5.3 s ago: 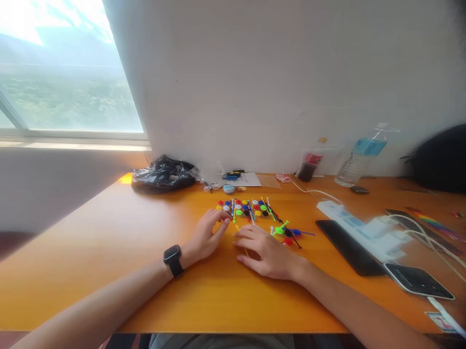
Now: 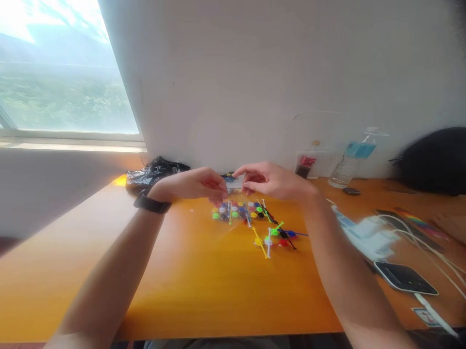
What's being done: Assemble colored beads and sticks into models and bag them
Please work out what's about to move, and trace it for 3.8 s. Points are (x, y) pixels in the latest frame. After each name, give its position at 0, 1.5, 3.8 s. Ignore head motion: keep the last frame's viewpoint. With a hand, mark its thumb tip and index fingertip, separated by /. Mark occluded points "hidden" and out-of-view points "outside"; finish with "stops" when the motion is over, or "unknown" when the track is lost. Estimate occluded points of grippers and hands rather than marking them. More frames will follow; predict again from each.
left hand: (226, 200)/(224, 203) (232, 188)/(226, 192) unknown
right hand: (245, 188)/(233, 180) (238, 179)/(232, 174) (251, 221)/(225, 203)

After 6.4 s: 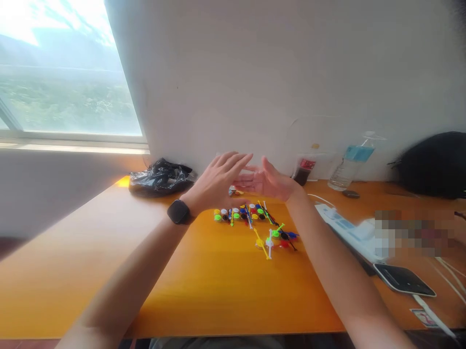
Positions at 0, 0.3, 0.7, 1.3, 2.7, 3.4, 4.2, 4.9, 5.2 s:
clear plastic zip bag: (242, 181) (241, 183) (233, 180) (232, 182) (237, 179) (225, 174) (207, 267) (221, 245) (232, 243)
yellow bead-and-stick model: (259, 242) (259, 242) (259, 242) (259, 242) (239, 179) (223, 183) (216, 262) hidden hidden
white bead-and-stick model: (269, 241) (269, 241) (269, 241) (269, 241) (269, 241) (269, 241) (255, 228) (237, 212) (227, 226)
left hand: (250, 198)/(256, 156) (237, 191)/(250, 158) (227, 188)/(229, 161) (230, 195)/(230, 169) (233, 194)/(242, 170) (219, 183)/(228, 169) (210, 208)/(235, 215) (238, 251)/(233, 198) (235, 276)/(237, 210)
right hand: (257, 156)/(232, 169) (251, 161)/(229, 173) (259, 193)/(251, 194) (257, 237)/(258, 232) (252, 170)/(251, 171) (261, 218)/(258, 215) (259, 242)/(262, 247) (244, 205)/(239, 207) (229, 221)/(221, 226)

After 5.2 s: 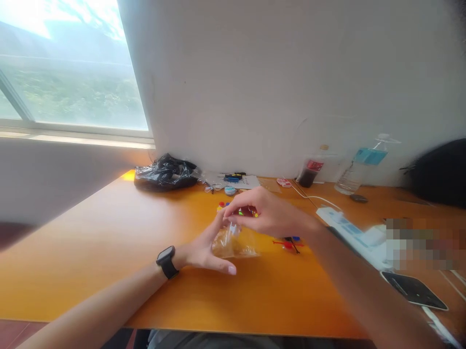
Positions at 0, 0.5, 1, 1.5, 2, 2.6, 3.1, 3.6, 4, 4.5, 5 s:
clear plastic zip bag: (235, 241) (234, 239) (226, 236) (242, 242) stops
white bead-and-stick model: (233, 225) (236, 243) hidden hidden hidden hidden hidden hidden hidden hidden hidden
green bead-and-stick model: (279, 235) (279, 235) (279, 235) (274, 229) (260, 230) (231, 248) stops
blue bead-and-stick model: (296, 238) (296, 238) (296, 238) (296, 238) (296, 238) (296, 238) (297, 235) (279, 209) (239, 237) hidden hidden
left hand: (238, 276)/(241, 209) (235, 262)/(239, 215) (228, 242)/(236, 211) (240, 267)/(243, 221) (242, 265)/(242, 218) (240, 261)/(243, 223) (239, 258)/(242, 224) (241, 259)/(242, 222) (241, 260)/(243, 223) (241, 258)/(244, 223) (238, 258)/(242, 225)
right hand: (234, 220)/(226, 224) (248, 243)/(243, 246) (281, 225)/(282, 228) (277, 229)/(280, 230) (265, 225)/(266, 229) (279, 207)/(279, 212) (311, 240)/(308, 237) (290, 210)/(293, 211) (251, 235)/(252, 238) (257, 222)/(252, 225) (289, 250)/(285, 240)

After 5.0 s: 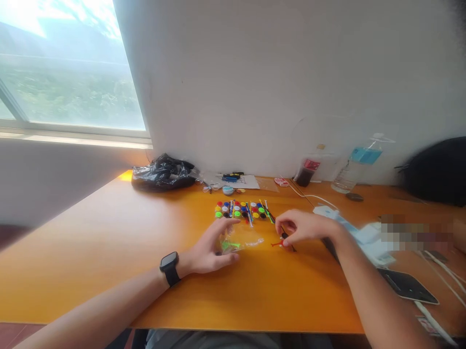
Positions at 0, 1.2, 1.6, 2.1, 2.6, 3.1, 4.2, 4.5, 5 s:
red bead-and-stick model: (284, 243) (241, 233) (230, 237) (223, 243) (223, 241) (223, 240) hidden hidden hidden
black bead-and-stick model: (284, 236) hidden hidden hidden (284, 236) (276, 215) (226, 235) hidden hidden
right hand: (287, 249)/(282, 239) (251, 238)/(245, 241) (243, 235)/(239, 241) (242, 246)/(238, 240) (297, 251)/(300, 250) (292, 213)/(287, 216) (246, 233)/(241, 240) (253, 219)/(251, 226) (241, 223)/(239, 218)

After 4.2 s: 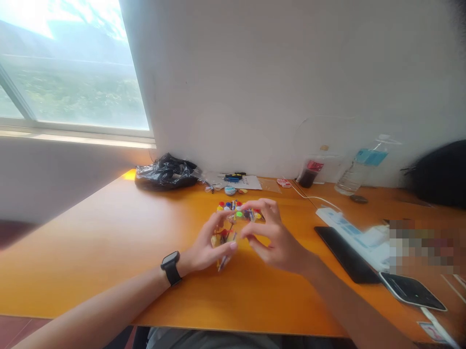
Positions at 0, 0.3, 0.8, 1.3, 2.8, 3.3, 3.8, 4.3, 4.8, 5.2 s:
clear plastic zip bag: (243, 236) (244, 235) (236, 241) (232, 229) (222, 237) (228, 244) (236, 253) (236, 258) (235, 250) (237, 255)
right hand: (248, 234)/(243, 240) (256, 219)/(253, 227) (243, 223)/(241, 219) (251, 214)/(246, 216) (232, 241)/(236, 245) (238, 227)/(240, 233) (245, 220)/(244, 214) (241, 224)/(241, 227) (245, 223)/(239, 221) (240, 224)/(238, 228)

